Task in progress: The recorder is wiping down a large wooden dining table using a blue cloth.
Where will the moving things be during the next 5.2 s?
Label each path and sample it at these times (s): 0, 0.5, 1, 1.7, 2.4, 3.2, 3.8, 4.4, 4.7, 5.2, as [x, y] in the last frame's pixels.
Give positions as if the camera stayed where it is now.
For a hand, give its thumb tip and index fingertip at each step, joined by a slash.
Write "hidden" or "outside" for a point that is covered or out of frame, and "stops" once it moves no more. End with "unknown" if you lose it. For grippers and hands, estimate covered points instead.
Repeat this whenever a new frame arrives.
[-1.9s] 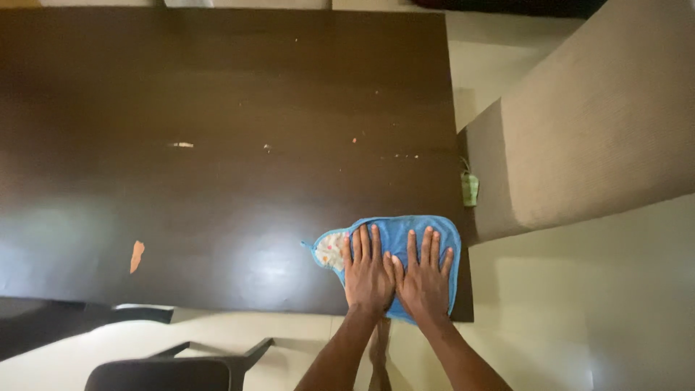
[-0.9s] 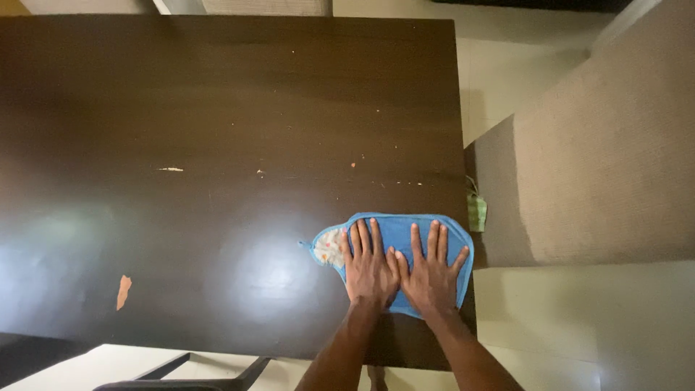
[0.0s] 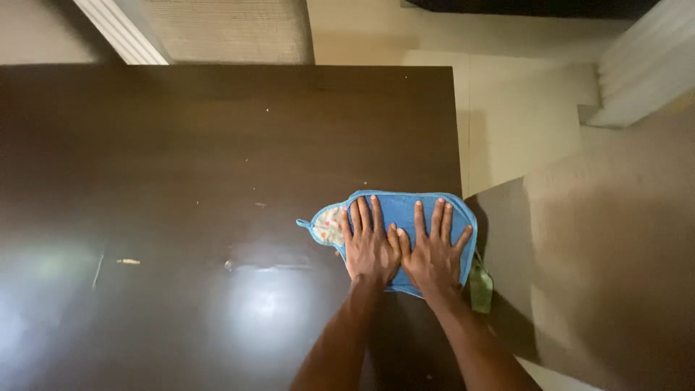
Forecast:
blue cloth with patterned tip: [400, 240] [393, 198] [391, 164] [393, 140] [402, 255] [403, 359] [398, 348] [404, 301] [404, 281] [395, 238]
left hand: [392, 227]/[370, 198] [388, 185]/[366, 158] [385, 153]/[364, 126] [384, 133]/[364, 110] [395, 246]/[376, 218] [396, 354]/[377, 319] [393, 342]/[371, 306] [400, 292]/[373, 258] [397, 264]/[376, 237] [386, 220]/[365, 196]
right hand: [402, 231]/[422, 203] [395, 190]/[417, 163] [392, 157]/[414, 129] [390, 133]/[411, 104] [401, 246]/[422, 217] [402, 348]/[428, 316] [398, 340]/[416, 307] [404, 290]/[428, 260] [397, 283]/[424, 242] [398, 229]/[414, 201]

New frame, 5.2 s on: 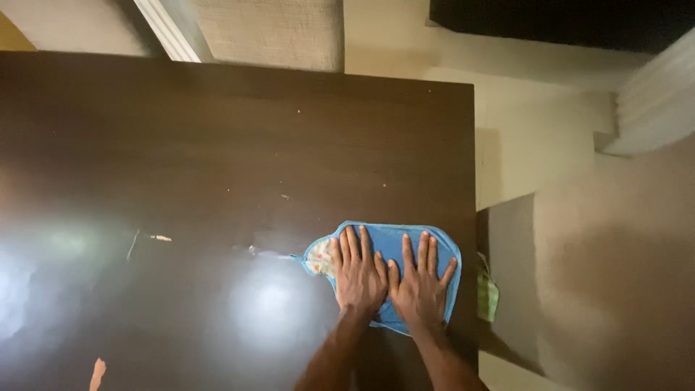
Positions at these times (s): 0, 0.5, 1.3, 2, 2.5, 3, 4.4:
blue cloth with patterned tip: [389, 274] [386, 223] [387, 182] [384, 204] [405, 301] [413, 376] [412, 314]
left hand: [380, 254]/[360, 227] [377, 205]/[359, 182] [377, 163]/[359, 144] [377, 189]/[357, 165] [397, 287]/[376, 259] [404, 358]/[386, 324] [405, 295]/[382, 264]
right hand: [392, 263]/[410, 235] [390, 209]/[413, 185] [390, 168]/[411, 146] [386, 192]/[406, 164] [405, 289]/[425, 258] [413, 361]/[436, 327] [415, 299]/[440, 271]

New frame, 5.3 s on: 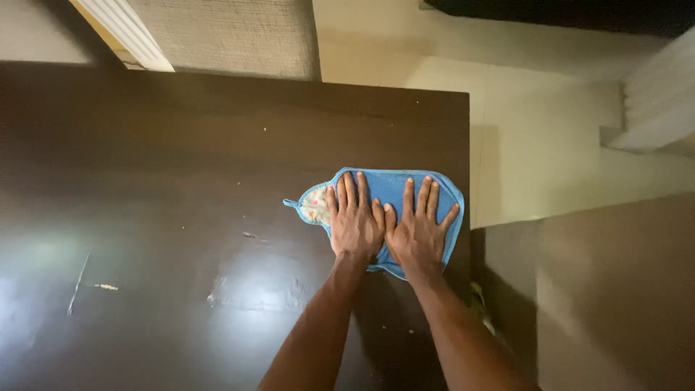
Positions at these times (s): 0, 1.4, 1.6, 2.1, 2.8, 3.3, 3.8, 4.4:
blue cloth with patterned tip: [387, 218] [385, 219] [381, 257] [373, 336] [351, 381] [316, 350] [267, 291] [230, 234]
left hand: [378, 202]/[356, 174] [376, 204]/[354, 178] [372, 243]/[351, 217] [365, 321]/[344, 290] [342, 366]/[318, 332] [304, 333]/[278, 303] [251, 276]/[222, 255] [214, 219]/[184, 201]
right hand: [387, 206]/[414, 180] [385, 206]/[406, 177] [381, 245]/[402, 215] [375, 322]/[397, 290] [357, 363]/[384, 335] [321, 339]/[340, 306] [271, 279]/[285, 247] [232, 225]/[246, 196]

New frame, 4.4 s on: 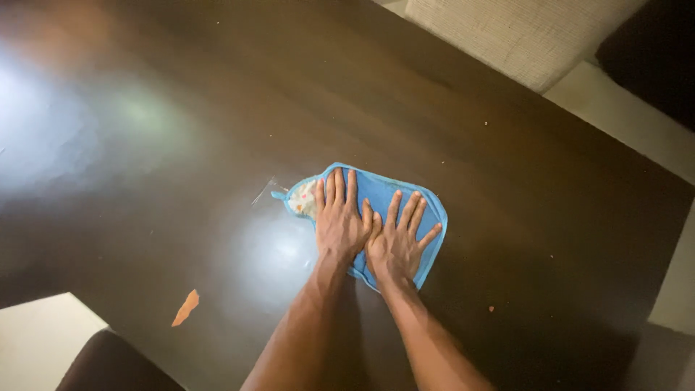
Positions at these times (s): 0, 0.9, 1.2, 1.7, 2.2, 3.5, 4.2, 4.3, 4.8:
blue cloth with patterned tip: [372, 225] [375, 183] [384, 172] [455, 191] [506, 237] outside outside outside outside
left hand: [368, 203]/[347, 170] [371, 163]/[357, 131] [379, 151]/[360, 122] [456, 175]/[439, 139] [510, 220]/[495, 181] outside/[556, 355] outside outside outside/[488, 338]
right hand: [377, 216]/[402, 193] [379, 176]/[407, 154] [388, 162]/[413, 138] [461, 183]/[491, 160] [513, 228]/[548, 209] outside outside outside outside/[530, 380]

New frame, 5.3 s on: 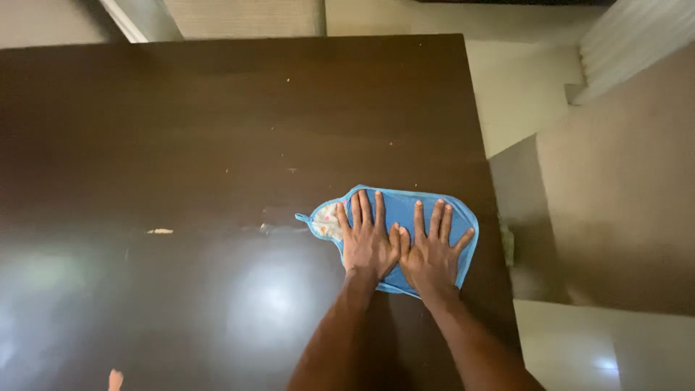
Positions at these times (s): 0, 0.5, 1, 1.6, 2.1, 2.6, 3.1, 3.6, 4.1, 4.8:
blue cloth with patterned tip: [400, 238] [376, 188] [359, 149] [354, 124] [350, 128] [325, 129] [282, 168] [298, 212] [368, 246] [455, 318]
left hand: [397, 226]/[374, 193] [373, 175]/[352, 143] [357, 134]/[337, 102] [349, 111]/[330, 78] [348, 112]/[334, 80] [317, 114]/[303, 84] [271, 155]/[247, 131] [285, 202]/[257, 184] [358, 234]/[327, 213] [452, 304]/[425, 267]
right hand: [403, 230]/[422, 204] [378, 180]/[400, 154] [362, 140]/[387, 116] [358, 116]/[380, 93] [354, 114]/[382, 97] [327, 120]/[352, 98] [283, 162]/[294, 132] [299, 208]/[300, 176] [370, 240]/[373, 207] [457, 304]/[479, 273]

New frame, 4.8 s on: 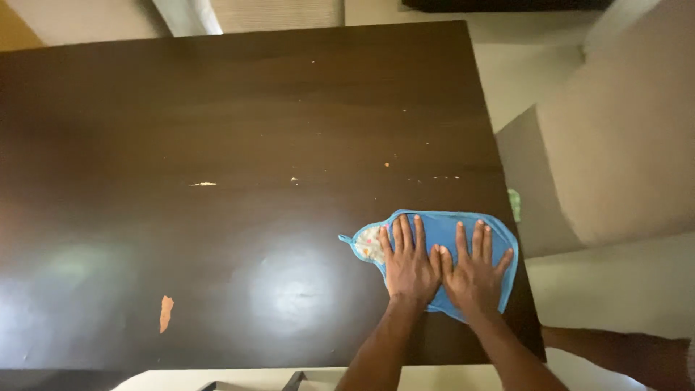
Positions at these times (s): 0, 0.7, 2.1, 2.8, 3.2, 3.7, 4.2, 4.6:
blue cloth with patterned tip: [441, 262] [394, 302] [289, 279] [271, 220] [262, 189] [249, 165] [243, 146] [240, 143]
left hand: [437, 247]/[413, 217] [391, 285]/[372, 252] [277, 268]/[249, 241] [264, 207]/[238, 183] [254, 175]/[230, 153] [240, 152]/[214, 129] [234, 134]/[208, 111] [230, 132]/[206, 112]
right hand: [443, 251]/[464, 224] [399, 287]/[427, 264] [294, 270]/[310, 238] [273, 212]/[290, 185] [264, 180]/[281, 155] [249, 156]/[267, 131] [242, 137]/[259, 112] [238, 133]/[252, 107]

